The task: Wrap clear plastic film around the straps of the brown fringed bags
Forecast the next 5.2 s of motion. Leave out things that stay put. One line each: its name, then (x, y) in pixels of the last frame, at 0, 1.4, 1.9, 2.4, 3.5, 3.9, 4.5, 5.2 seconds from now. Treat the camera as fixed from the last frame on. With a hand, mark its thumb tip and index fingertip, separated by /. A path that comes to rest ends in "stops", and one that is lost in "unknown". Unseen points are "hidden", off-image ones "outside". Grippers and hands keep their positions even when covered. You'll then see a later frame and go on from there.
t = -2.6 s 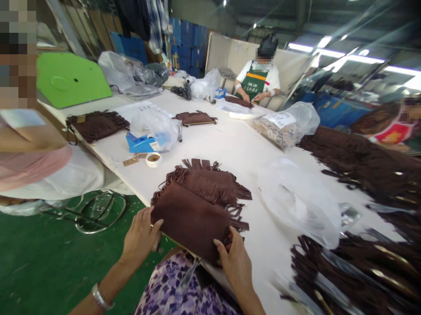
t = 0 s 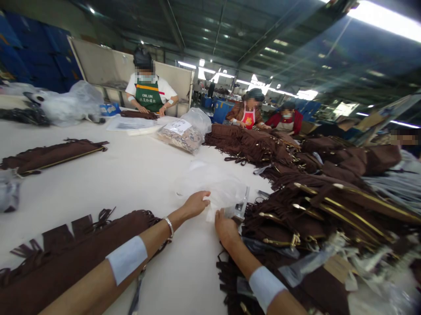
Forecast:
clear plastic film sleeve: hidden hidden hidden (214, 292) outside outside outside outside

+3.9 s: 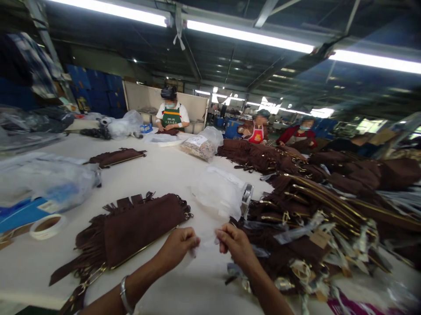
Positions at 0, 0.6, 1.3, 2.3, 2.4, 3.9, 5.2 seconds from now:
clear plastic film sleeve: (206, 242) (195, 251) (176, 258) (132, 278) (126, 286) (112, 298) outside
left hand: (201, 239)/(194, 248) (182, 252)/(178, 257) (161, 270)/(151, 277) (101, 291)/outside (92, 303)/outside (96, 271)/(92, 291) outside
right hand: (218, 230)/(219, 240) (211, 229)/(214, 241) (197, 230)/(202, 240) (161, 246)/(168, 253) (157, 248)/(168, 255) (115, 310)/(133, 310) outside

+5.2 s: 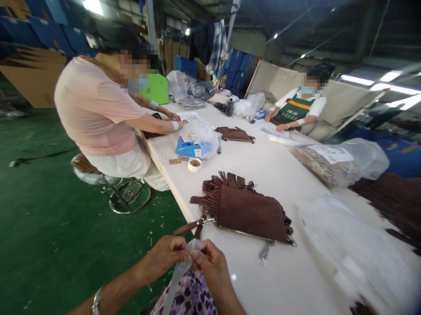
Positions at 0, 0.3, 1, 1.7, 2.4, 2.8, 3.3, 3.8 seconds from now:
clear plastic film sleeve: (179, 273) (174, 275) (166, 239) (161, 256) (160, 275) (161, 275) (173, 279) hidden
left hand: (194, 253)/(185, 259) (188, 250)/(181, 263) (179, 232)/(173, 234) (172, 247)/(163, 250) (172, 264)/(168, 265) (177, 260)/(172, 263) (185, 261)/(184, 268) unknown
right hand: (194, 251)/(196, 256) (193, 257)/(192, 267) (206, 226)/(198, 221) (208, 234)/(208, 235) (204, 238)/(201, 246) (198, 242)/(197, 245) (196, 245)/(196, 250) (214, 235)/(207, 245)

